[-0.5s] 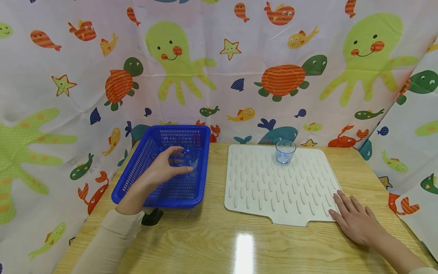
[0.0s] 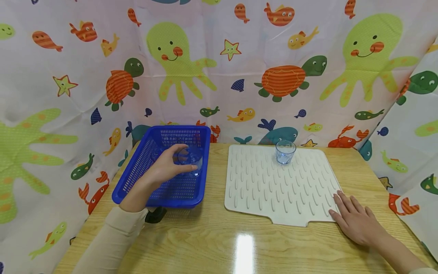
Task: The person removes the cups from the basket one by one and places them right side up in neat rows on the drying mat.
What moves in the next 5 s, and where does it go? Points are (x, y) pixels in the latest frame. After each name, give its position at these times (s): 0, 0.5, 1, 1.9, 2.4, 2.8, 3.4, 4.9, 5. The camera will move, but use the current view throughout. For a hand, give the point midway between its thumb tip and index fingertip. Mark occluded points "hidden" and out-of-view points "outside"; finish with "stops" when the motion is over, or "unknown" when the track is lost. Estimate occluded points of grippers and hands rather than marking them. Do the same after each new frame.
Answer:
clear blue-tinted cup: (190, 161) (198, 157) (209, 155) (223, 151) (234, 152) (242, 154) (256, 157) (278, 166) (279, 166)
left hand: (195, 155) (202, 152) (213, 149) (226, 146) (237, 147) (246, 150) (259, 153) (281, 163) (282, 163)

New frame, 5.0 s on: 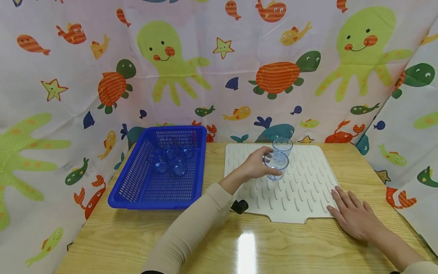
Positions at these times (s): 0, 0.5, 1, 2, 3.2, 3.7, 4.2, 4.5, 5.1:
clear blue-tinted cup: (276, 164) (282, 167) (284, 169) (289, 170) stops
left hand: (279, 161) (285, 163) (287, 165) (292, 166) (291, 166) (289, 165) (279, 161) (275, 159) (259, 154)

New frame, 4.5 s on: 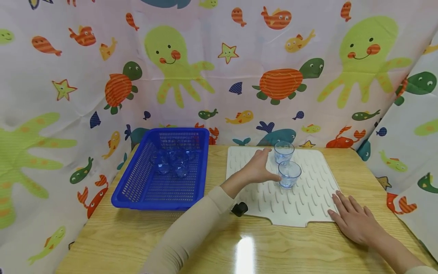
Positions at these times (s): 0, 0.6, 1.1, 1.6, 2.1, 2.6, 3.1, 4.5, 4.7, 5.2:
left hand: (277, 163) (261, 157) (232, 150) (202, 146) (184, 146) (182, 152) unknown

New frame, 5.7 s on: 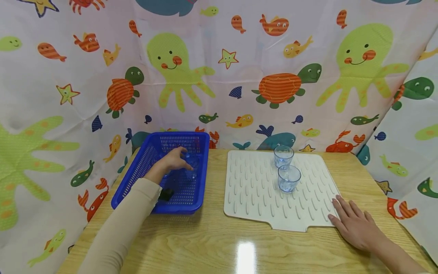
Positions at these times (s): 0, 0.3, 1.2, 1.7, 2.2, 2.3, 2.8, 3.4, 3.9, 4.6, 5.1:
clear blue-tinted cup: (190, 167) (191, 166) (191, 160) (192, 152) (200, 147) (204, 146) (224, 146) (243, 148) (255, 152) (261, 157) (262, 158)
left hand: (192, 159) (194, 160) (195, 156) (196, 148) (203, 141) (207, 140) (228, 142) (247, 143) (259, 147) (264, 151) (265, 153)

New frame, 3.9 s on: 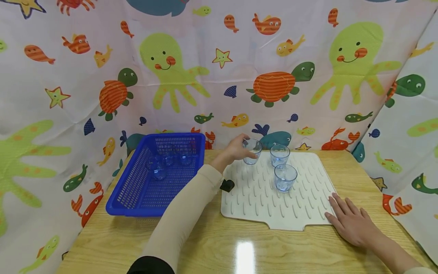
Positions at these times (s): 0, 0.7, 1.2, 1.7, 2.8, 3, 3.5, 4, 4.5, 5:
clear blue-tinted cup: (251, 151) (257, 156) stops
left hand: (254, 147) (260, 151) (261, 152) (258, 151) (237, 146) (223, 140) (181, 136) (160, 146) (158, 156) (160, 161)

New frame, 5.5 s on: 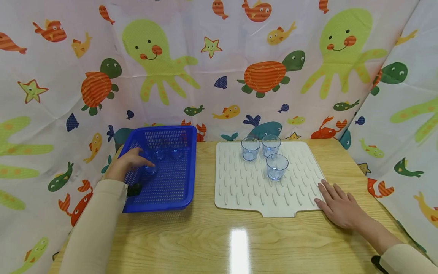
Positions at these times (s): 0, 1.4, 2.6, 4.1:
clear blue-tinted cup: (148, 164) (154, 161) (171, 147) (216, 149)
left hand: (150, 157) (157, 153) (178, 141) (219, 145)

